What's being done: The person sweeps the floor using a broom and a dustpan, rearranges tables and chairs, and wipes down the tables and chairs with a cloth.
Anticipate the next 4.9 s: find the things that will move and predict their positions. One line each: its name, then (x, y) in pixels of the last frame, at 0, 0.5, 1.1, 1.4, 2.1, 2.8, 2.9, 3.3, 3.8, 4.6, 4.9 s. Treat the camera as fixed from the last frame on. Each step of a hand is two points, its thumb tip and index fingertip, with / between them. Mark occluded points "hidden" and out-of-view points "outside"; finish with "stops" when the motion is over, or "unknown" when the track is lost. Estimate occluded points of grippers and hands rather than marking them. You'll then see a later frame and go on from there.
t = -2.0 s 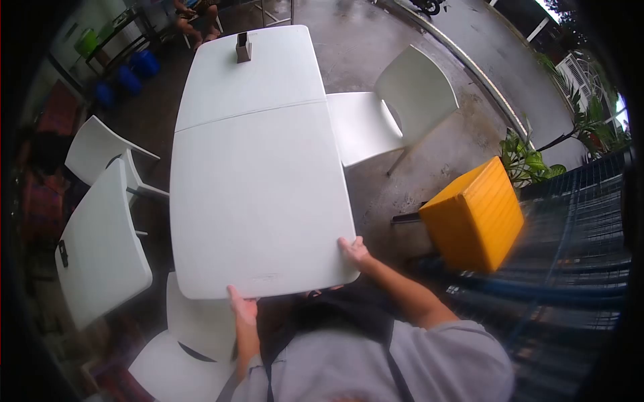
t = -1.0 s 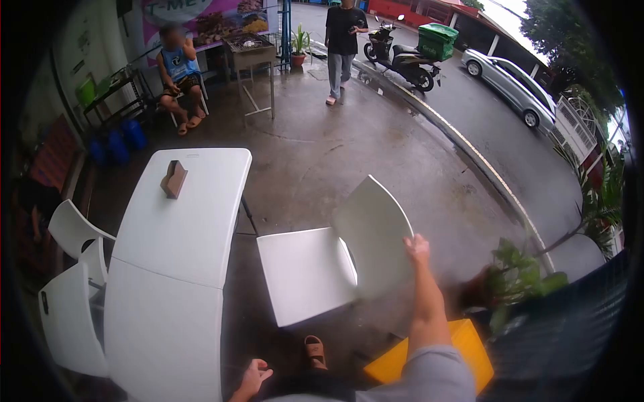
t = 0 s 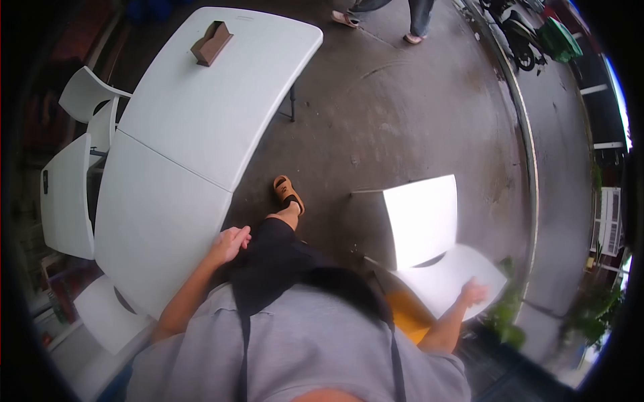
long white folding table: (179, 156) (179, 156) (191, 139) (187, 134) (181, 134) (178, 138) (176, 141) (181, 151) (190, 216) stops
white plastic chair: (435, 251) (424, 252) (412, 253) (412, 253) (412, 253) (412, 253) (412, 253) (412, 253) (412, 253) (429, 223) (444, 192)
left hand: (247, 227)/(246, 243) (274, 138)/(277, 152) (271, 99)/(283, 112) (294, 82)/(303, 105) (304, 98)/(306, 118) (293, 158)/(292, 177) (284, 170)/(283, 188) (281, 222)/(281, 238) (401, 289)/(422, 314) (511, 241)/(518, 246) (522, 192)/(529, 203)
right hand: (475, 280)/(485, 287) (335, 24)/(333, 27) (272, 22)/(277, 36) (286, 19)/(286, 39) (234, 10)/(234, 7) (271, 17)/(278, 15) (276, 23)/(283, 20) (291, 39)/(299, 36) (306, 18)/(310, 28) (348, 16)/(345, 21) (380, 42)/(372, 48)

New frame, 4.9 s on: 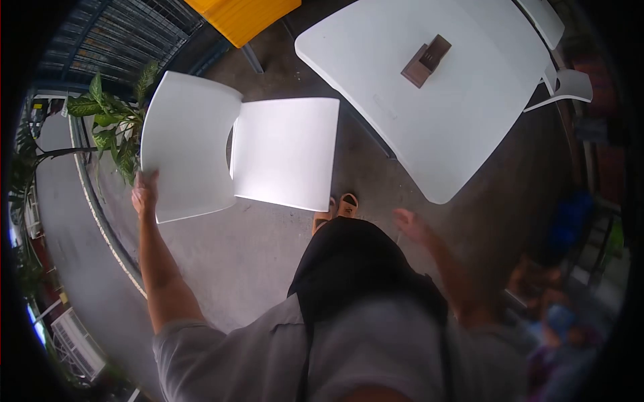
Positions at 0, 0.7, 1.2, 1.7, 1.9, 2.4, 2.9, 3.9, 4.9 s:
white plastic chair: (233, 151) (280, 222) (343, 257) (445, 270) (477, 249) (508, 172) (508, 113) hidden hidden
left hand: (156, 170)/(143, 171) (250, 324)/(248, 311) (288, 322)/(298, 320) (452, 326)/(450, 319) (492, 291)/(491, 285) (542, 207)/(540, 206) (544, 138)/(543, 137) unknown
right hand: (394, 221)/(394, 213) (284, 302)/(280, 300) (392, 334)/(388, 330) (493, 335)/(488, 331) (517, 322)/(516, 315) (566, 225)/(568, 221) (561, 198)/(557, 194) (588, 166)/(588, 168) (596, 80)/(594, 79)

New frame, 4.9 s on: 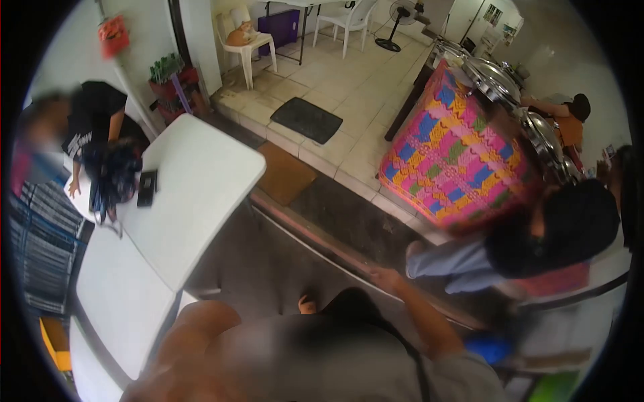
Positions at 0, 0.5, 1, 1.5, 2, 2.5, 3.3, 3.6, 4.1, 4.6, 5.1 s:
right hand: (371, 280)/(371, 271) (370, 141)/(370, 142) (360, 44)/(359, 48) (410, 66)/(412, 72) unknown

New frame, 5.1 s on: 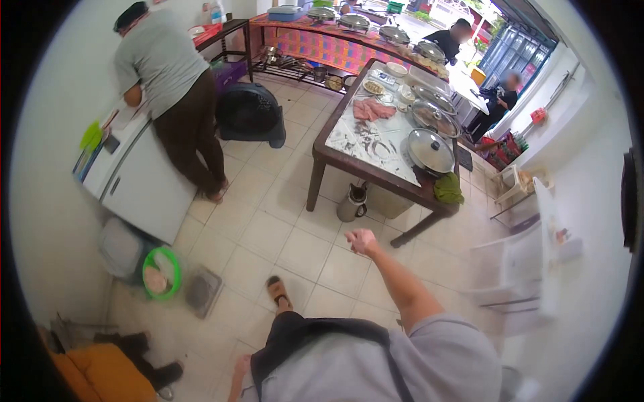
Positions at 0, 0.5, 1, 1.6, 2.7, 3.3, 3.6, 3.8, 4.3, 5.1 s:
pink cloth: (372, 110) (372, 110) (377, 103) (409, 122) (533, 215) (537, 169) (536, 147) (535, 142) (515, 108) (486, 76)
left hand: (255, 356)/(251, 353) (227, 210)/(226, 209) (258, 196)/(254, 198) (377, 114)/(396, 131) (528, 205)/(525, 210) (522, 170)/(518, 176) (511, 151)/(506, 151) (513, 136)/(509, 135) (496, 129)/(492, 130) (452, 71)/(451, 69)
right hand: (348, 237)/(352, 240) (365, 113)/(365, 114) (371, 99)/(372, 98) (431, 104)/(430, 102) (544, 214)/(540, 212) (544, 168)/(544, 167) (543, 146)/(541, 145) (542, 139)/(539, 138) (521, 106)/(518, 105) (491, 74)/(489, 73)

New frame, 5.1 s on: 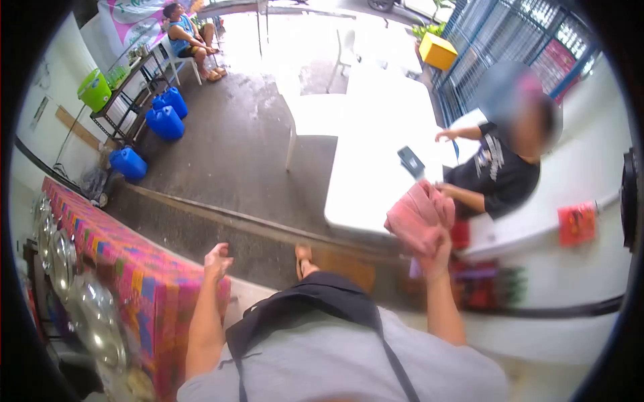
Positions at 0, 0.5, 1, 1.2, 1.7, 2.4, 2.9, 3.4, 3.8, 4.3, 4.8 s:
long white folding table: (387, 50) (387, 50) (387, 50) (387, 50) (387, 50) (387, 50) (386, 45) (387, 43) (394, 39) (410, 45) (410, 45)
pink cloth: (420, 216) (329, 81) (310, 61) (313, 58) (327, 45) (378, 54) (381, 54) (385, 49) (388, 51) (408, 67) (442, 89)
left hand: (229, 263)/(227, 247) (220, 219)/(219, 218) (233, 68)/(235, 65) (250, 42)/(252, 38) (284, 38)/(285, 40) (356, 24)/(354, 26) (365, 29)/(362, 33) (367, 29)/(367, 33) (383, 38)/(385, 34) (393, 52)/(403, 51) (406, 52)/(414, 52)
right hand: (442, 231)/(432, 220) (339, 84)/(335, 81) (311, 62)/(315, 61) (312, 59)/(318, 60) (327, 44)/(331, 46) (378, 53)/(380, 54) (383, 53)/(383, 56) (386, 49)/(384, 49) (389, 50)/(386, 51) (409, 65)/(409, 70) (445, 89)/(444, 92)

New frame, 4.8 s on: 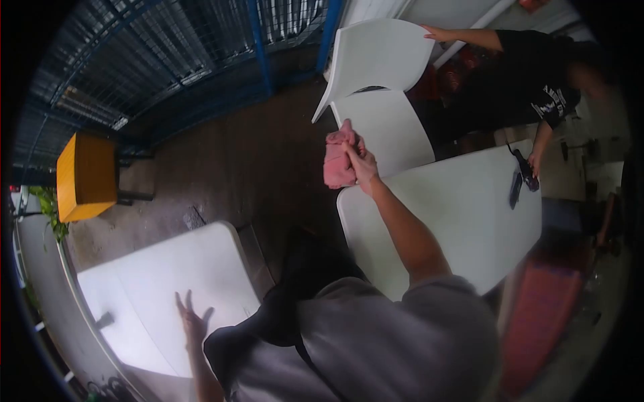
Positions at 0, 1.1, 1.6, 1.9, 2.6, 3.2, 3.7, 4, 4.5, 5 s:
pink cloth: (342, 158) (381, 22) (425, 39) (393, 98) (356, 103) (350, 109) (387, 101) (411, 156) (351, 142) (371, 92)
left hand: (209, 309)/(186, 290) (363, 7)/(363, 14) (364, 25)/(366, 21) (363, 30)/(365, 24) (363, 32)/(362, 27) (362, 31)/(362, 25) (362, 32)/(359, 26) (363, 32)/(360, 27) (365, 33)/(364, 26) (378, 31)/(375, 29)
right hand: (344, 146)/(344, 146) (374, 23)/(386, 21) (415, 41)/(426, 44) (385, 95)/(395, 93) (343, 102)/(353, 100) (338, 114)/(350, 107) (382, 100)/(387, 97) (412, 149)/(416, 158) (342, 149)/(345, 139) (367, 92)/(372, 94)

